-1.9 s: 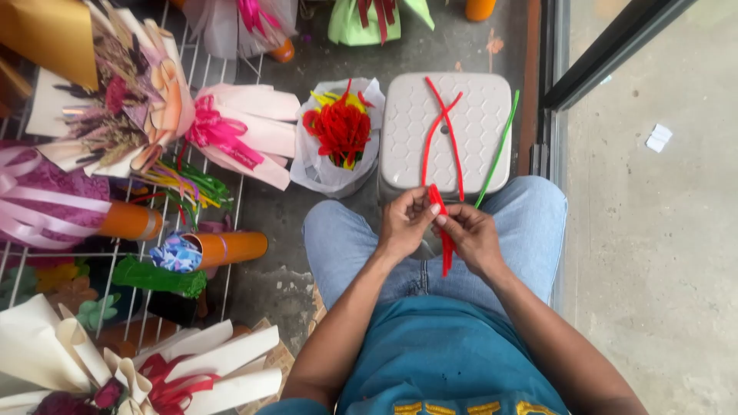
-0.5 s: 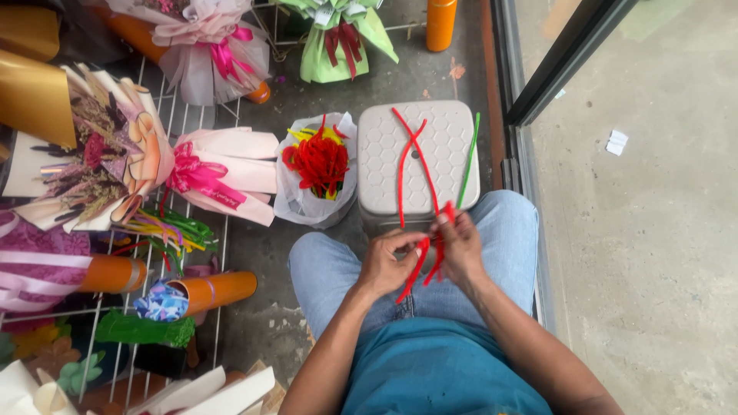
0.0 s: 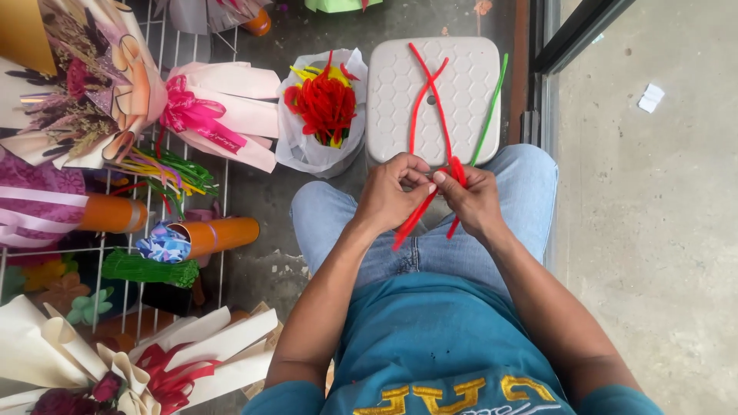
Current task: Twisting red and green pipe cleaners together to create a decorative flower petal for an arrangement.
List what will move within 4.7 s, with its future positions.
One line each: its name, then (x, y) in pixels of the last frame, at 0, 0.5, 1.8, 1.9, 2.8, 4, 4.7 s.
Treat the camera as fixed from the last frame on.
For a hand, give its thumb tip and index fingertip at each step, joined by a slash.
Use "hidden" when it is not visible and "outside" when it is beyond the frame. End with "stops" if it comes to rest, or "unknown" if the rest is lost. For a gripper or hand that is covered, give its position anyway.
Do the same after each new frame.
folded red pipe cleaner: (417, 214) (440, 193) (446, 190) (445, 189) (456, 206) (429, 189) (434, 199)
folded red pipe cleaner: (458, 184) (463, 178) (488, 168) (490, 165) (493, 176) (514, 170) (490, 206)
left hand: (429, 191)/(428, 171) (419, 207)/(428, 211) (426, 209)/(424, 233) (433, 213)/(431, 240) (439, 253)/(450, 257) (412, 204)/(419, 202) (421, 205)/(420, 210)
right hand: (433, 170)/(437, 186) (440, 179)/(449, 189) (466, 163)/(461, 163) (464, 158)/(460, 159) (477, 161)/(466, 163) (484, 156)/(479, 156) (450, 201)/(447, 207)

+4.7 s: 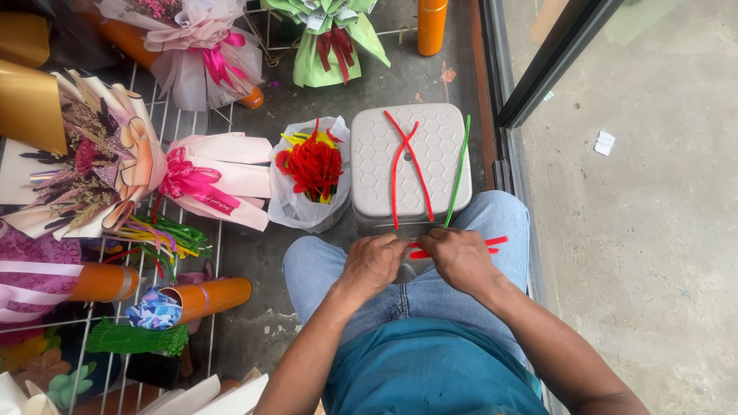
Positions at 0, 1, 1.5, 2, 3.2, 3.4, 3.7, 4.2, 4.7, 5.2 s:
folded red pipe cleaner: (415, 244) (394, 266) (412, 255) (415, 250) (421, 247) (426, 256) (438, 263) (422, 249) (416, 245) (411, 232)
folded red pipe cleaner: (467, 247) (456, 240) (459, 247) (457, 250) (443, 238) (447, 244) (441, 246) (448, 234) (436, 238) (438, 248)
left hand: (403, 250)/(403, 256) (410, 245)/(418, 257) (414, 261)/(417, 263) (415, 256)/(406, 263) (416, 254)/(421, 251) (416, 257)/(420, 263) (418, 257)/(408, 263) (418, 244)/(424, 251) (418, 239)/(421, 239) (407, 225)/(408, 223)
right hand: (430, 245)/(428, 251) (428, 244)/(414, 238) (424, 250)/(415, 245) (431, 261)/(426, 257) (427, 253)/(428, 258) (437, 261)/(439, 266) (428, 254)/(434, 261) (408, 231)/(406, 231) (414, 224)/(410, 227) (413, 237)/(417, 256)

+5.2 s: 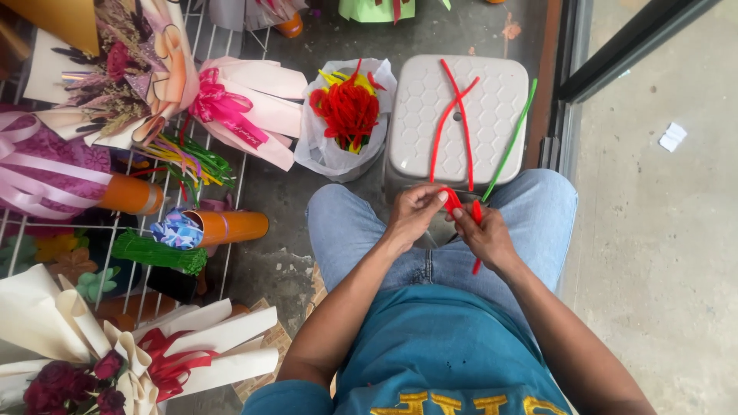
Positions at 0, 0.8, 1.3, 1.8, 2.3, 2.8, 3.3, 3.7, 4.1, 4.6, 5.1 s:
folded red pipe cleaner: (451, 201) (449, 216) (444, 226) (444, 230) (447, 231) (455, 241) (438, 207) (383, 177) (437, 214) (435, 206) (428, 203)
folded red pipe cleaner: (476, 221) (477, 228) (507, 243) (511, 239) (513, 240) (472, 244) (457, 227) (479, 215) (461, 206) (460, 202) (464, 198)
left hand: (448, 192)/(448, 190) (439, 209)/(438, 210) (443, 216)/(447, 217) (443, 219)/(445, 220) (448, 227)/(441, 228) (459, 238)/(443, 241) (457, 211)/(456, 225) (389, 171)/(398, 163) (457, 204)/(460, 215) (456, 204)/(463, 212) (460, 200)/(457, 200)
right hand: (452, 206)/(452, 226) (455, 227)/(458, 241) (448, 227)/(446, 211) (457, 225)/(451, 225) (459, 235)/(463, 241) (462, 245)/(469, 257) (445, 229)/(442, 237) (458, 205)/(445, 208) (449, 187)/(439, 185) (453, 186)/(444, 189) (465, 184)/(462, 186)

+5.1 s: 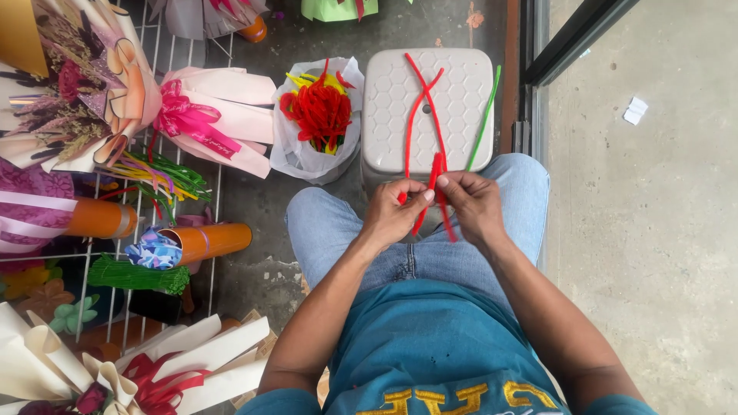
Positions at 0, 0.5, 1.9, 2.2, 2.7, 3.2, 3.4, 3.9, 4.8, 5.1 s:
folded red pipe cleaner: (402, 198) (404, 202) hidden (403, 203) (408, 202) (392, 201) (378, 196) (392, 200) (391, 216) (395, 223)
folded red pipe cleaner: (437, 190) (433, 200) hidden (428, 195) (423, 187) (415, 187) (416, 198) (427, 198) (419, 206) (419, 218)
left hand: (433, 192)/(431, 193) (434, 199)/(436, 195) (410, 207)/(410, 209) (423, 203)/(427, 205) (424, 195)/(427, 199) (429, 192)/(428, 196) (412, 191)/(409, 191) (415, 195)/(419, 198) (414, 204)/(420, 211) (416, 215)/(416, 222)
right hand: (438, 176)/(435, 178) (426, 191)/(426, 187) (429, 196)/(433, 206) (435, 182)/(431, 180) (427, 180)/(422, 175) (423, 195)/(416, 182) (422, 201)/(412, 189) (433, 206)/(428, 187) (417, 208)/(425, 218) (418, 222)/(432, 232)

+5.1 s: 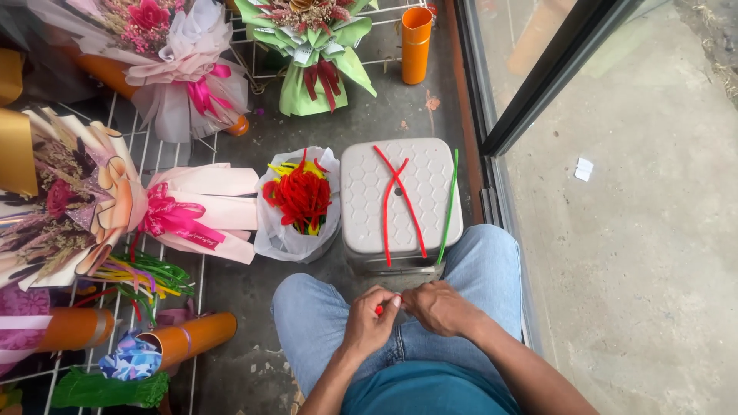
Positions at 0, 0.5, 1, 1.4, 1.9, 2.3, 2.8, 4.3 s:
folded red pipe cleaner: (379, 309) (391, 326) (385, 306) (380, 291) (381, 288) (375, 287) (380, 288) (384, 299)
folded red pipe cleaner: (401, 300) (413, 319) (407, 296) (403, 280) stops
left hand: (398, 299)/(399, 305) (409, 312)/(406, 322) (419, 324)/(408, 332) (404, 279)/(400, 283) (399, 280)/(399, 274) (398, 273)/(401, 274) (403, 277)/(405, 275) (399, 294)/(400, 290)
right hand: (401, 303)/(416, 311) (410, 327)/(422, 337) (424, 334)/(432, 347) (406, 290)/(403, 299) (404, 292)/(398, 290) (404, 289)/(403, 288) (407, 283)/(406, 282) (398, 283)/(401, 279)

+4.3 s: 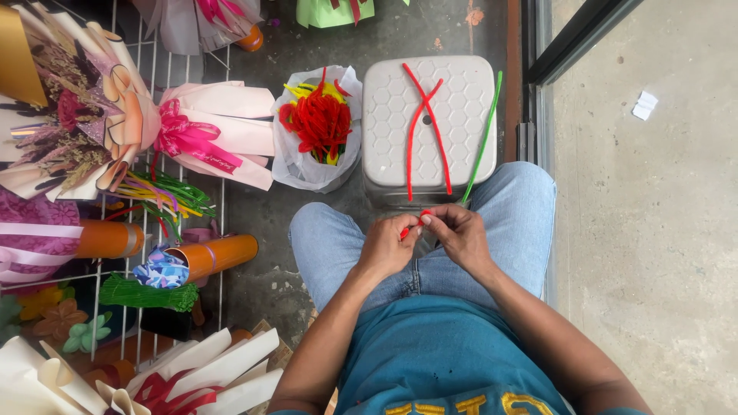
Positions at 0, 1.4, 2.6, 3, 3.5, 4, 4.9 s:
folded red pipe cleaner: (405, 233) (378, 209) hidden hidden hidden hidden hidden
folded red pipe cleaner: (424, 216) (403, 179) (420, 222) (410, 228) (401, 256) (423, 237) (424, 231)
long red pipe cleaner: (435, 126) (438, 186) (388, 184) (387, 190) (403, 217) (393, 203) (401, 174)
left hand: (420, 229)/(422, 225) (396, 190)/(401, 189) (419, 217)/(425, 208) (420, 229)/(420, 246) (410, 188)/(423, 160) (413, 207)/(413, 199) (426, 208)/(427, 202)
right hand: (421, 218)/(424, 213) (449, 204)/(440, 194) (429, 208)/(426, 211) (424, 213)/(424, 214) (411, 239)/(407, 239) (432, 226)/(429, 225) (434, 214)/(429, 213)

